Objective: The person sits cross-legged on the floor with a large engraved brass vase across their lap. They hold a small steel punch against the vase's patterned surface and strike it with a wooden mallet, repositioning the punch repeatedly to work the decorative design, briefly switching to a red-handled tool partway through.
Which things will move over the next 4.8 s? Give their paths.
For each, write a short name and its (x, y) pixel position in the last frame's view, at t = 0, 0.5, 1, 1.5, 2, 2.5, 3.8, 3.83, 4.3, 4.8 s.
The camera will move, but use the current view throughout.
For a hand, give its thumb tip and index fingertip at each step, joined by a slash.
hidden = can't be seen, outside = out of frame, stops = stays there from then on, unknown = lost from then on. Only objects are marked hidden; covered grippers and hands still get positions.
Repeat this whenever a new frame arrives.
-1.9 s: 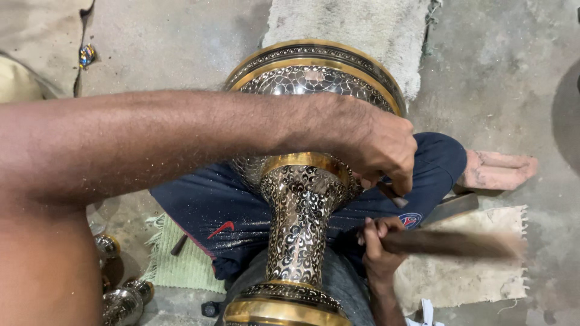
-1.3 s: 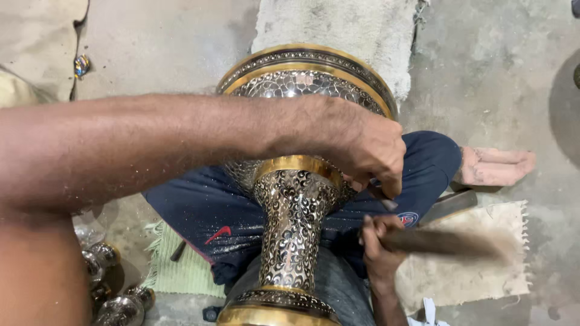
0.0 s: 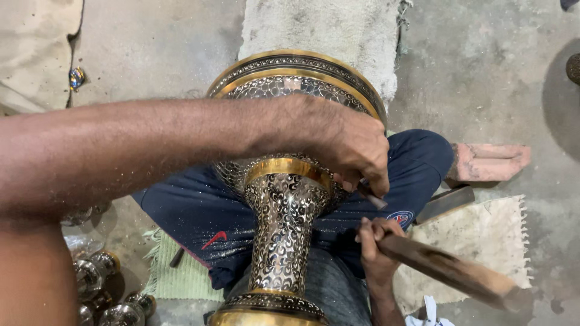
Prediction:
wooden mallet stick: (444, 269) (436, 191) (422, 124) (400, 132) (430, 109) (393, 126) (442, 115) (397, 139) (392, 107) (368, 128)
small steel punch: (370, 196) (266, 85) (207, 121) (300, 118) (310, 123) (302, 128) (296, 129) (296, 128) (297, 131) (290, 125)
left hand: (354, 192)/(364, 192) (276, 104)/(286, 78) (228, 137)/(220, 115) (295, 136)/(299, 105) (300, 133)/(310, 114) (297, 139)/(301, 117) (286, 141)/(293, 116) (286, 141)/(292, 117) (287, 145)/(295, 125) (289, 138)/(297, 120)
right hand: (364, 219)/(372, 228) (372, 202)/(385, 201) (398, 190)/(405, 169) (422, 185)/(428, 144) (425, 172)/(434, 141) (420, 176)/(431, 151) (396, 170)/(406, 158) (400, 172)/(407, 158) (410, 169)/(423, 163) (412, 163)/(416, 149)

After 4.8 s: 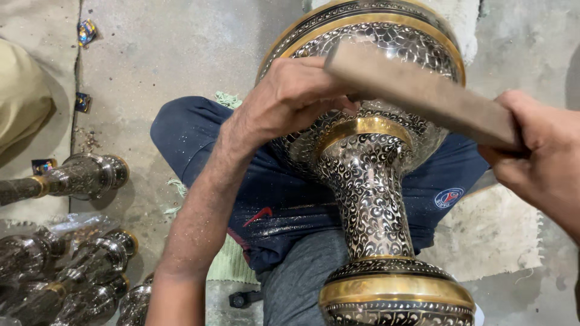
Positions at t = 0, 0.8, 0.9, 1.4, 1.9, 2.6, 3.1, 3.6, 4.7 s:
wooden mallet stick: (430, 98) (444, 66) (441, 51) (482, 36) (367, 85) (334, 77) (341, 68) (368, 78) (367, 62)
small steel punch: (360, 88) (347, 77) (349, 80) (337, 82) hidden hidden hidden hidden hidden
left hand: (352, 104)/(369, 82) (341, 94)/(359, 65) (344, 95)/(358, 66) (342, 99)/(347, 62) (323, 108)/(327, 95) (312, 120)/(323, 102) (320, 112)/(329, 99) (324, 102)/(333, 93) (317, 115)/(319, 92)
right hand: (479, 135)/(487, 120) (482, 109)/(473, 71) (483, 112)/(473, 71) (476, 104)/(460, 43) (460, 116)/(415, 50) (422, 107)/(404, 39) (434, 103)/(401, 44) (456, 107)/(427, 45) (456, 55)/(442, 29)

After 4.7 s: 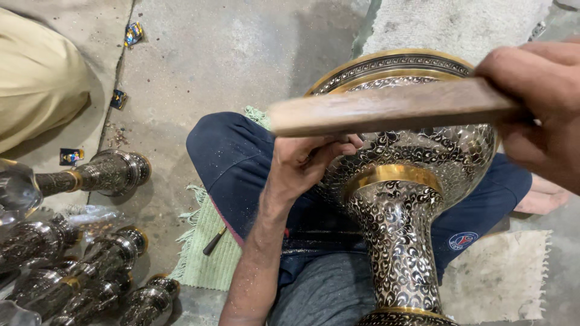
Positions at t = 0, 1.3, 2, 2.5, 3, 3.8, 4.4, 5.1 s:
wooden mallet stick: (403, 105) (382, 84) (369, 109) (410, 87) (352, 68) (351, 126) (354, 134) (321, 161)
small steel punch: hidden (341, 127) (333, 134) (327, 139) (325, 143) hidden hidden hidden
left hand: (347, 147)/(354, 127) (341, 143)/(350, 127) (340, 145)/(348, 132) (344, 151)/(344, 134) (346, 150)/(342, 133) (337, 150)/(340, 144) (339, 155)/(337, 143) (337, 164)/(331, 154)
right hand: (493, 113)/(483, 88) (486, 117)/(467, 87) (473, 111)/(457, 85) (499, 104)/(482, 80) (461, 92)/(455, 68) (460, 118)/(440, 89) (460, 119)/(446, 96) (462, 137)/(442, 108)

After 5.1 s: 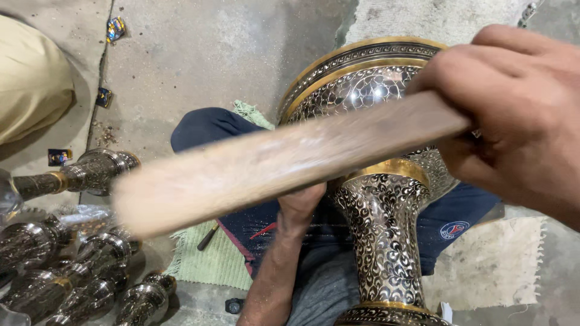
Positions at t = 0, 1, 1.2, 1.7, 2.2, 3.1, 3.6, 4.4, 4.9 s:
wooden mallet stick: (308, 156) (384, 104) (276, 108) (335, 145) (330, 140) (319, 148) (318, 125) (332, 122) (434, 72)
small steel punch: hidden (319, 153) (315, 152) hidden hidden hidden hidden hidden (322, 132)
left hand: (328, 158)/(321, 147) (342, 147)/(330, 134) (339, 151)/(328, 144) (327, 157)/(325, 157) (330, 155)/(327, 150) (333, 156)/(328, 147) (337, 156)/(325, 147) (305, 143)/(294, 133) (345, 135)/(331, 113)
right hand: (449, 128)/(429, 99) (475, 105)/(406, 70) (438, 127)/(365, 71) (435, 139)/(370, 103) (453, 146)/(374, 102) (441, 142)/(383, 114) (468, 132)/(393, 82) (445, 127)/(401, 79) (527, 77)/(504, 59)

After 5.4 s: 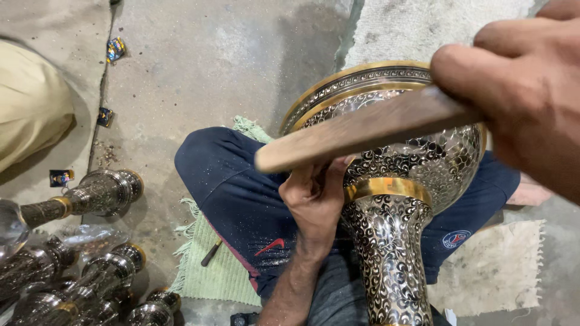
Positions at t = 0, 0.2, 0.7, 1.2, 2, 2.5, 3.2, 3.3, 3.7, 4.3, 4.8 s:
wooden mallet stick: (376, 125) (366, 131) (324, 110) (342, 148) (337, 141) (341, 147) (433, 81) (432, 74) (414, 78) (350, 83) (334, 83)
small steel punch: (324, 153) (323, 155) (323, 158) hidden hidden hidden (319, 127) (325, 127) (338, 126) (322, 125) (323, 126)
left hand: (343, 156)/(335, 146) (345, 158)/(337, 150) (346, 159)/(334, 147) (330, 165)/(323, 159) (327, 169)/(321, 167) (331, 169)/(326, 160) (337, 141)/(330, 117) (345, 139)/(340, 112) (346, 139)/(349, 112) (330, 139)/(336, 124) (328, 141)/(338, 127)
right hand: (461, 106)/(439, 79) (466, 114)/(441, 88) (460, 101)/(444, 78) (460, 126)/(432, 86) (478, 127)/(461, 100) (474, 125)/(450, 94) (526, 83)/(510, 70) (526, 85)/(510, 70) (493, 84)/(483, 63) (448, 85)/(431, 74) (437, 86)/(434, 84)

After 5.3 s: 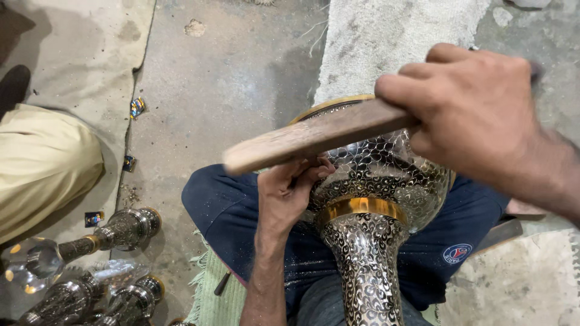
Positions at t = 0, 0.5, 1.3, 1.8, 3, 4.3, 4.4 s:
wooden mallet stick: (340, 129) (355, 130) (323, 90) (473, 85) (406, 292) (416, 294) (416, 294)
small steel punch: hidden hidden (305, 151) (213, 155) (191, 230) (244, 309) (244, 307)
left hand: (313, 167)/(321, 156) (318, 167)/(323, 154) (318, 162)/(315, 148) (228, 157)/(219, 149) (228, 221)/(193, 230) outside/(238, 309) outside/(236, 311)
right hand: (414, 110)/(402, 97) (432, 107)/(420, 98) (420, 75)/(417, 69) (496, 121)/(497, 101) (405, 294)/(392, 262) (446, 137)/(454, 114) (444, 135)/(449, 114)

